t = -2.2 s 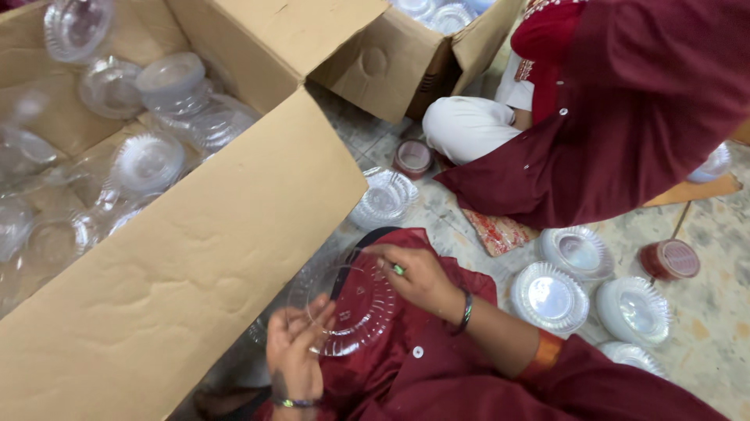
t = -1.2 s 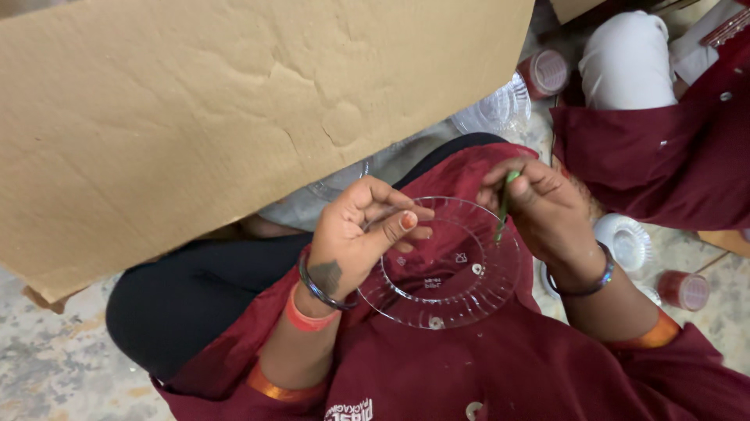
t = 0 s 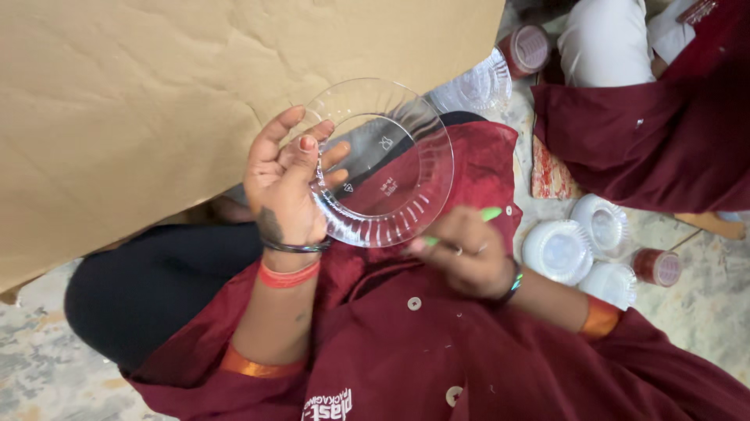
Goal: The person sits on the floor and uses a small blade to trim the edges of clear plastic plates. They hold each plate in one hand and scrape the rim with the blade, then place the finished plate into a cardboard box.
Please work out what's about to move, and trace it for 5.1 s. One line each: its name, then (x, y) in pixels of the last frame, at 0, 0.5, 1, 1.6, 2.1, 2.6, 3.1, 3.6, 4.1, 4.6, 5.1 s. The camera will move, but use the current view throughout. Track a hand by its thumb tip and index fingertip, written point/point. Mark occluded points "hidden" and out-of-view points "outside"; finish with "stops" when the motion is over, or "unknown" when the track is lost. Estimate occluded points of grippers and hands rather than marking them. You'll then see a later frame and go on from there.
green-handled blade: (463, 226) (530, 165) (504, 160) (502, 171) (484, 208) (506, 213) (475, 229) (445, 236) (430, 255) (464, 286) (441, 281)
clear plastic plate: (373, 163) (478, 107) (472, 83) (472, 83) (472, 83) (472, 83) (472, 83) (472, 83) (472, 83) hidden hidden
clear plastic plate: hidden hidden (310, 159) (316, 185) (423, 248) (422, 237) (412, 296) (413, 310) (404, 309) (407, 315) (406, 323)
left hand: (308, 138)/(299, 113) (379, 158)/(374, 140) (296, 137)/(266, 129) (297, 199)/(286, 184) (378, 234)/(361, 189) (374, 237)/(360, 197) (363, 265)/(368, 224) (385, 270)/(380, 252) (406, 272)/(402, 262) (406, 281)/(405, 275) (406, 286)/(404, 279)
right hand: (441, 249)/(426, 242) (524, 130)/(523, 124) (509, 91)/(507, 98) (478, 160)/(483, 135) (454, 205)/(443, 169) (465, 201)/(465, 167) (488, 211)/(461, 203) (456, 230)/(447, 226) (442, 248)/(436, 246) (466, 274)/(462, 275) (449, 269)/(446, 268)

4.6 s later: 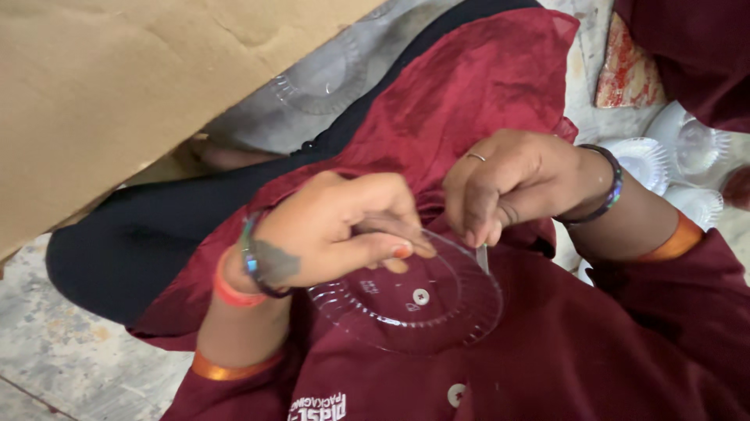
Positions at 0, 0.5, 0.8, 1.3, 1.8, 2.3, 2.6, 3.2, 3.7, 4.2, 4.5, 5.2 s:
green-handled blade: (482, 250) (453, 242) (468, 248) (474, 231) (462, 238) (447, 235) (455, 242) (440, 235) (467, 246) (442, 229) (435, 245) (472, 252)
clear plastic plate: (405, 287) (406, 291) (414, 296) (406, 288) (410, 293) (395, 285) (399, 288) (391, 285) (380, 284) (377, 281) (385, 289) (373, 278)
left hand: (406, 246)/(406, 236) (408, 248)/(407, 238) (420, 251)/(419, 241) (400, 244)/(400, 233) (406, 247)/(406, 235) (385, 239)/(388, 227) (395, 243)/(397, 231) (380, 242)/(384, 230) (361, 240)/(364, 224) (355, 238)/(378, 207) (371, 243)/(406, 222) (350, 230)/(378, 204)
right hand: (486, 235)/(481, 235) (465, 227)/(461, 226) (483, 235)/(480, 234) (484, 230)/(480, 228) (477, 232)/(477, 230) (466, 223)/(460, 220) (471, 235)/(470, 232) (456, 228)/(452, 224) (470, 246)/(469, 244) (455, 230)/(452, 228) (452, 234)/(449, 235) (456, 232)/(451, 229)

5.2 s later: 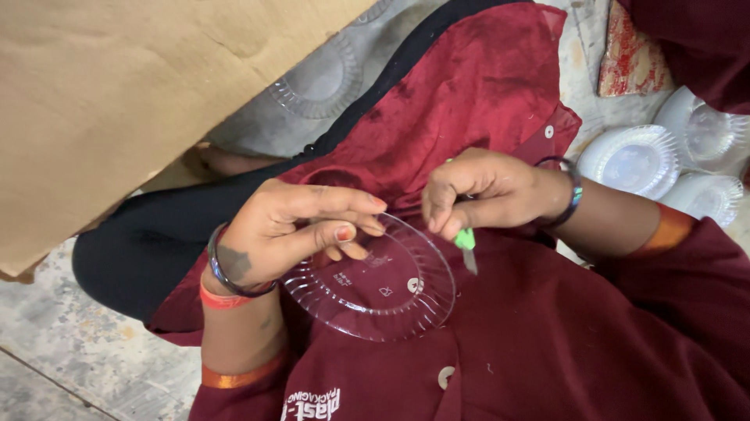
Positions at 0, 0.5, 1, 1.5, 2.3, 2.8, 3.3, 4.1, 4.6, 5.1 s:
green-handled blade: (466, 246) (425, 232) (443, 231) (423, 223) (416, 229) (445, 255) (424, 244) (431, 252) (435, 273) (425, 189)
clear plastic plate: (368, 274) (374, 280) (369, 276) (366, 276) (362, 273) (370, 278) (362, 276) (355, 269) (354, 270) (358, 241)
left hand: (345, 227)/(371, 202) (356, 232)/(382, 212) (346, 230)/(369, 203) (343, 230)/(364, 204) (338, 227)/(359, 200) (339, 227)/(358, 199) (328, 227)/(345, 197) (316, 227)/(326, 193) (313, 230)/(320, 195) (305, 209)/(300, 166)
right hand: (450, 227)/(445, 224) (442, 231)/(445, 223) (459, 231)/(453, 234) (442, 226)/(440, 224) (437, 227)/(433, 222) (458, 247)/(462, 251) (437, 240)/(438, 244) (440, 252)/(437, 250) (449, 264)/(450, 268) (440, 199)/(435, 184)

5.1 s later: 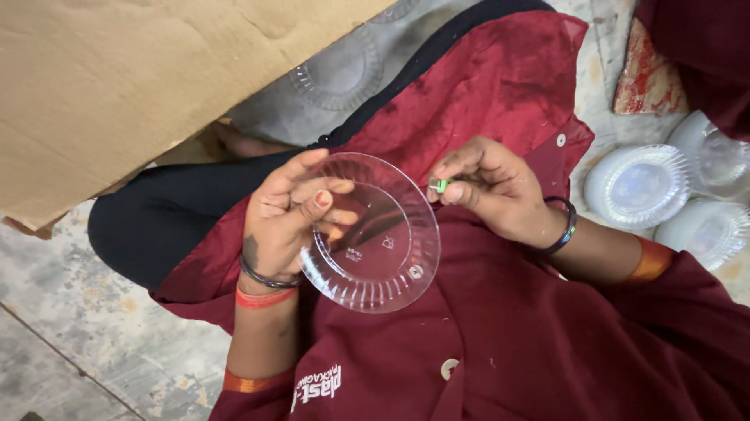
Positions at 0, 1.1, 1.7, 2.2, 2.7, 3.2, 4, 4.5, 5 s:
green-handled blade: (438, 186) outside (532, 129) (538, 160) (580, 129) (491, 153) (430, 183) (497, 175) (436, 172)
clear plastic plate: (367, 233) outside stops
clear plastic plate: (336, 67) (336, 80) (425, 150) (431, 200) (447, 149) (371, 241) (399, 246) (395, 224) (378, 246)
left hand: (320, 196)/(319, 155) (327, 30)/(299, 24) (374, 190)/(350, 130) (372, 181)/(375, 133) (370, 188)/(352, 132) (362, 183)/(377, 161) (426, 201)/(415, 189) (394, 190)/(391, 154) (387, 197)/(392, 168)
right hand: (453, 197)/(449, 182) outside (493, 116)/(484, 98) (489, 127)/(482, 109) (532, 88)/(535, 67) (496, 130)/(459, 128) (443, 169)/(430, 171) (466, 191)/(460, 158) (446, 171)/(435, 168)

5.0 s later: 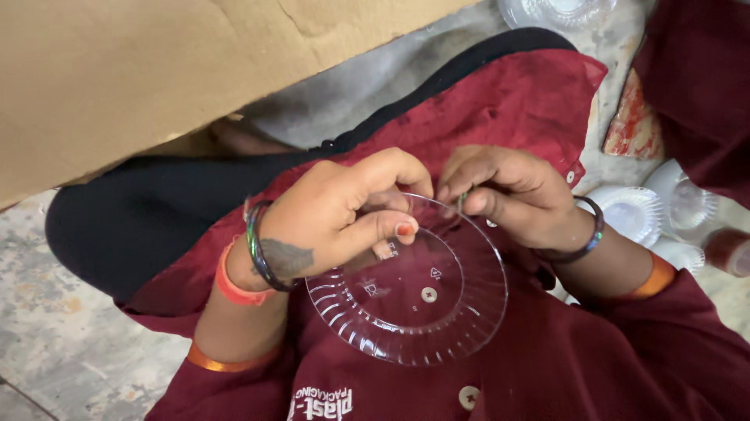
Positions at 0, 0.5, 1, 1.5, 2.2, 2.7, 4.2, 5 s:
green-handled blade: (461, 201) (473, 183) (466, 221) (498, 234) (449, 210) (493, 231) (476, 224) (498, 250)
clear plastic plate: (407, 278) (410, 285) (411, 285) (409, 288) (400, 277) (393, 274) (397, 280) (383, 274)
left hand: (412, 224)/(419, 193) (420, 232)/(428, 215) (418, 223)/(427, 205) (415, 216)/(433, 202) (407, 224)/(416, 195) (406, 218)/(423, 194) (396, 218)/(411, 194) (388, 208)/(402, 186)
right hand: (472, 202)/(459, 197) (476, 226)/(480, 226) (480, 214)/(466, 207) (507, 235)/(512, 240) (463, 204)/(464, 198) (511, 242)/(515, 250) (484, 232)/(488, 232) (514, 247)/(517, 256)

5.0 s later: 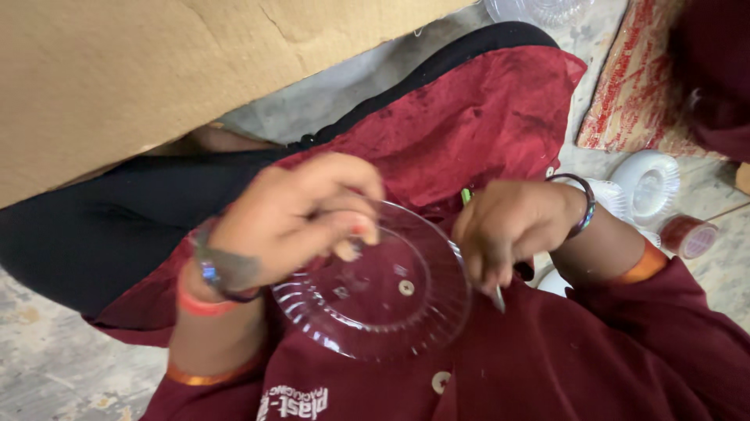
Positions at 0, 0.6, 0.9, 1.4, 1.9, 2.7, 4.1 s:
green-handled blade: (484, 251) (472, 249) (426, 204) (445, 235) (437, 215) (449, 219) (447, 288)
clear plastic plate: (371, 280) (353, 272) (368, 275) (381, 291) (370, 285) (364, 281) (348, 278)
left hand: (375, 213)/(389, 189) (350, 211)/(371, 184) (349, 210)/(380, 186) (372, 226)/(407, 208) (349, 221)/(385, 197) (348, 218)/(377, 195) (316, 215)/(339, 188)
right hand: (500, 249)/(502, 258) (485, 251)/(490, 258) (444, 201)/(438, 196) (455, 226)/(454, 224) (454, 209)/(453, 201) (459, 218)/(463, 219) (458, 273)/(465, 269)

